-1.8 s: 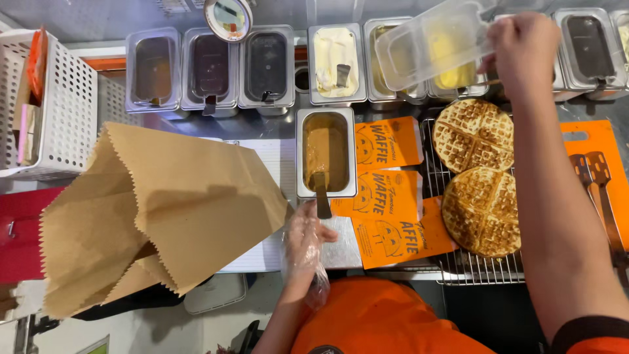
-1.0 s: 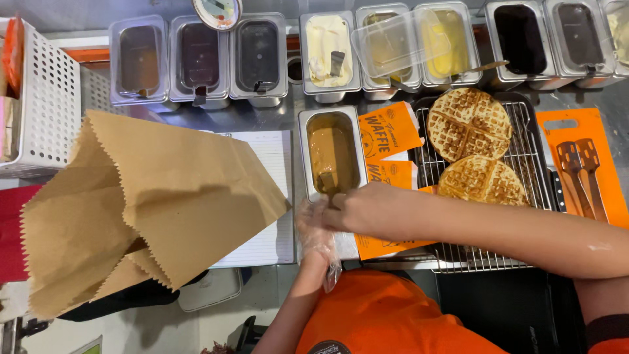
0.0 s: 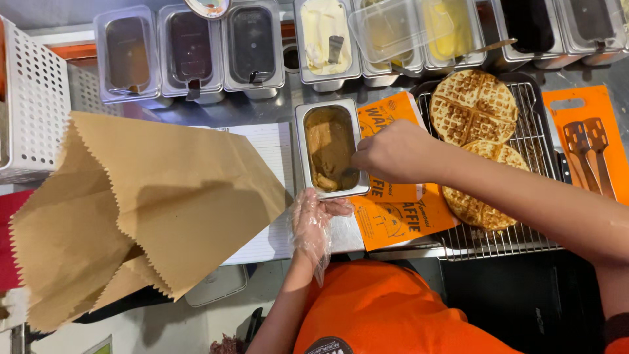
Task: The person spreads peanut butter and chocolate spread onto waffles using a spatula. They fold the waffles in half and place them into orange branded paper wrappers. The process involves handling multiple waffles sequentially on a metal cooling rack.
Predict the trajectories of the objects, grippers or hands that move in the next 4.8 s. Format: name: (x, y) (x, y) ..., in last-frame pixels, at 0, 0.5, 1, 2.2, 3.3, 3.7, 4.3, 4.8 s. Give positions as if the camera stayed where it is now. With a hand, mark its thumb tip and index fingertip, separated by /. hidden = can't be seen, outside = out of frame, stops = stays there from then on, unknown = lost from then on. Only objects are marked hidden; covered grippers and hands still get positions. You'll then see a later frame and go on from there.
metal peanut butter spatula: (350, 169) (358, 158) (377, 138) (582, 208) (578, 192) (568, 237) (592, 223) (558, 244)
left hand: (312, 191)/(322, 194) (300, 191)/(316, 194) (303, 209)/(318, 208) (576, 169)/(596, 145) (556, 167)/(587, 144) (548, 167)/(586, 144) (557, 167)/(595, 142) (555, 167)/(597, 142)
right hand: (367, 168)/(372, 164) (386, 156)/(382, 151) (420, 139)/(409, 141) outside outside outside outside outside

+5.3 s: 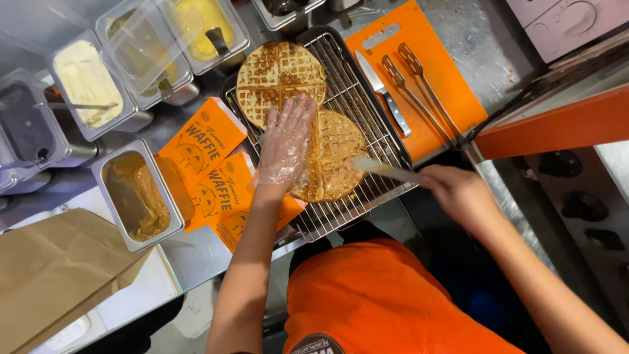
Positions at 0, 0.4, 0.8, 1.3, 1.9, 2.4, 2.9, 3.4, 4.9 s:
metal peanut butter spatula: (391, 172) (394, 167) (370, 150) (350, 134) (396, 164) (376, 174) (245, 155) (66, 250) (335, 137)
left hand: (297, 135)/(313, 101) (293, 138)/(311, 102) (293, 138)/(305, 100) (293, 132)/(305, 95) (293, 135)/(307, 96) (292, 137)/(304, 100) (231, 175)/(224, 151) (84, 277)/(103, 265) (281, 163)/(281, 134)
right hand: (418, 181)/(416, 172) (424, 172)/(422, 165) (410, 155)/(394, 144) (384, 143)/(379, 137) (436, 174)/(421, 160) (425, 186)/(411, 172) (307, 162)/(296, 153) (87, 235)/(90, 231) (378, 143)/(368, 134)

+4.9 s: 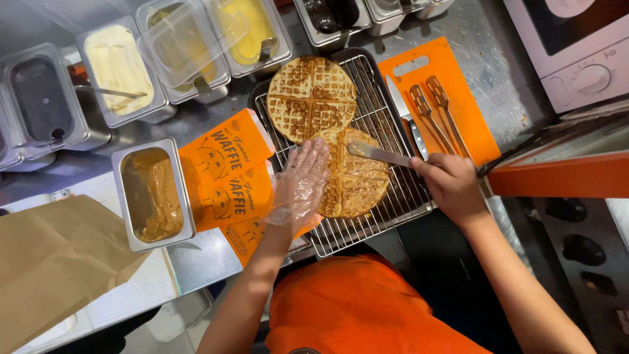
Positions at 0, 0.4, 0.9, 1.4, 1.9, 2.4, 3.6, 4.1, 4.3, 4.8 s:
metal peanut butter spatula: (385, 156) (388, 153) (400, 170) (420, 206) (356, 171) hidden (179, 236) stops
round waffle: (343, 173) (343, 173) (343, 173) (343, 173) (343, 173) (343, 173) (384, 176) (369, 160) (365, 150) (349, 144)
slotted metal tongs: (439, 118) (439, 118) (439, 118) (439, 118) (439, 118) (439, 118) (420, 150) (411, 165) (390, 166) (457, 120)
left hand: (321, 174)/(326, 146) (334, 173)/(338, 146) (338, 178)/(341, 150) (337, 178)/(341, 150) (311, 194)/(307, 170) (284, 253)/(276, 234) (414, 168)/(419, 155) (333, 148)/(347, 143) (334, 158)/(357, 149) (323, 138)/(349, 126)
right hand: (423, 167)/(416, 157) (421, 170)/(417, 163) (446, 194)/(439, 184) (471, 231)/(464, 217) (400, 215)/(387, 199) (155, 265)/(137, 248) (484, 182)/(473, 160) (454, 200)/(442, 193) (431, 209)/(428, 193) (480, 155)/(492, 139)

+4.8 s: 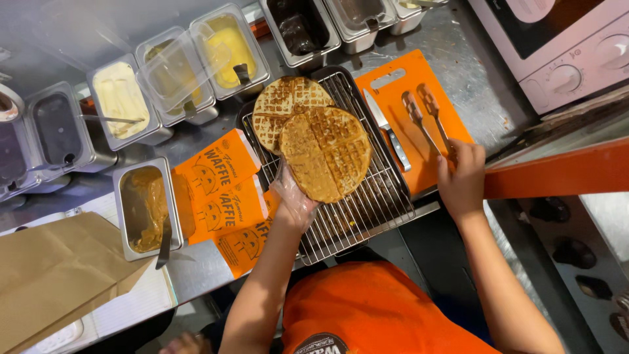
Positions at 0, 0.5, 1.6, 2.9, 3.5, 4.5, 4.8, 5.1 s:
round waffle: (325, 153) (309, 150) (322, 113) (338, 180) (335, 181) (332, 183) stops
slotted metal tongs: (432, 126) hidden (423, 136) stops
metal chocolate spatula: (322, 57) (312, 45) (339, 23) (381, 189) (385, 181) (375, 169) (369, 193) (363, 200)
left hand: (286, 148)/(312, 136) (272, 151)/(286, 131) (265, 92)/(294, 83) (307, 141)/(296, 130) (346, 235)/(355, 217) (336, 244)/(344, 226) (333, 244)/(339, 229) (331, 246)/(337, 231)
right hand: (440, 157)/(449, 141) (332, 51)/(323, 28) outside (419, 208)/(412, 189) (418, 209)/(411, 192) (398, 201)/(390, 185) (392, 223)/(386, 208) (381, 233)/(375, 219)

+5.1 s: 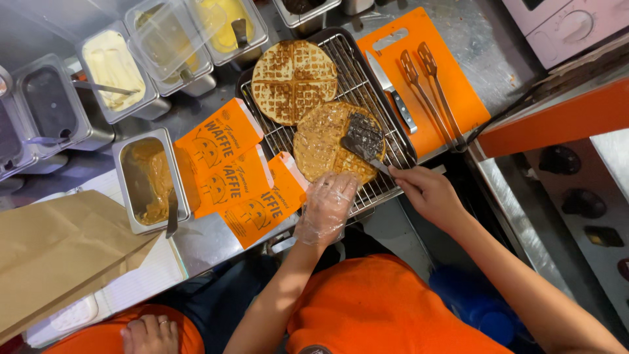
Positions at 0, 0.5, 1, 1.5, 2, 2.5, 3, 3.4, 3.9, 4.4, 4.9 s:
metal chocolate spatula: (374, 161) (402, 187) (385, 167) (393, 130) (391, 142) (398, 129) (416, 149) (397, 183) (375, 180) (373, 182) outside
left hand: (350, 194)/(356, 177) (345, 200)/(358, 184) (346, 200)/(357, 183) (350, 194)/(360, 174) (351, 190)/(358, 172) (348, 195)/(357, 178) (345, 199)/(356, 182) (342, 202)/(354, 186) (334, 213)/(343, 199) (334, 213)/(339, 198) (336, 194)/(343, 180)
right hand: (399, 181)/(392, 167) (438, 213)/(425, 192) (431, 182)/(415, 164) (419, 154)/(411, 137) (426, 167)/(413, 146) (427, 155)/(417, 137) (443, 163)/(432, 169) (433, 199)/(426, 208) (412, 196)/(411, 204) (409, 195)/(409, 200) (403, 34)/(405, 33)

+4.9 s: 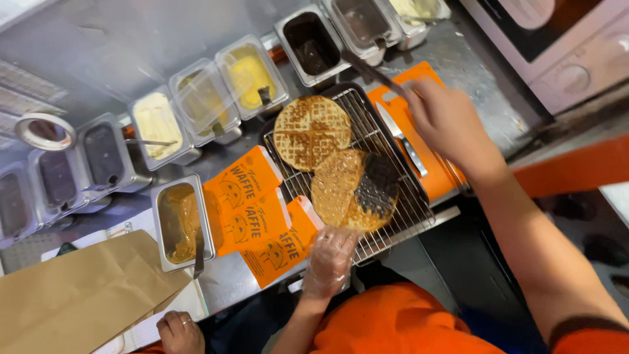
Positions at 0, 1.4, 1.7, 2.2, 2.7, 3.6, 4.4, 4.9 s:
metal chocolate spatula: (376, 75) (342, 41) (343, 49) (371, 105) (389, 235) (375, 262) (409, 281) (378, 267)
left hand: (351, 244)/(358, 230) (352, 229)/(357, 213) (351, 231)/(356, 215) (352, 235)/(358, 223) (350, 256)/(350, 249) (332, 260)/(331, 257) stops
right hand: (410, 103)/(412, 101) (376, 41)/(364, 49) (376, 50)/(364, 57) (412, 114)/(405, 120) (418, 257)/(413, 241) (402, 286)/(393, 268) (434, 308)/(431, 288) (412, 299)/(402, 281)

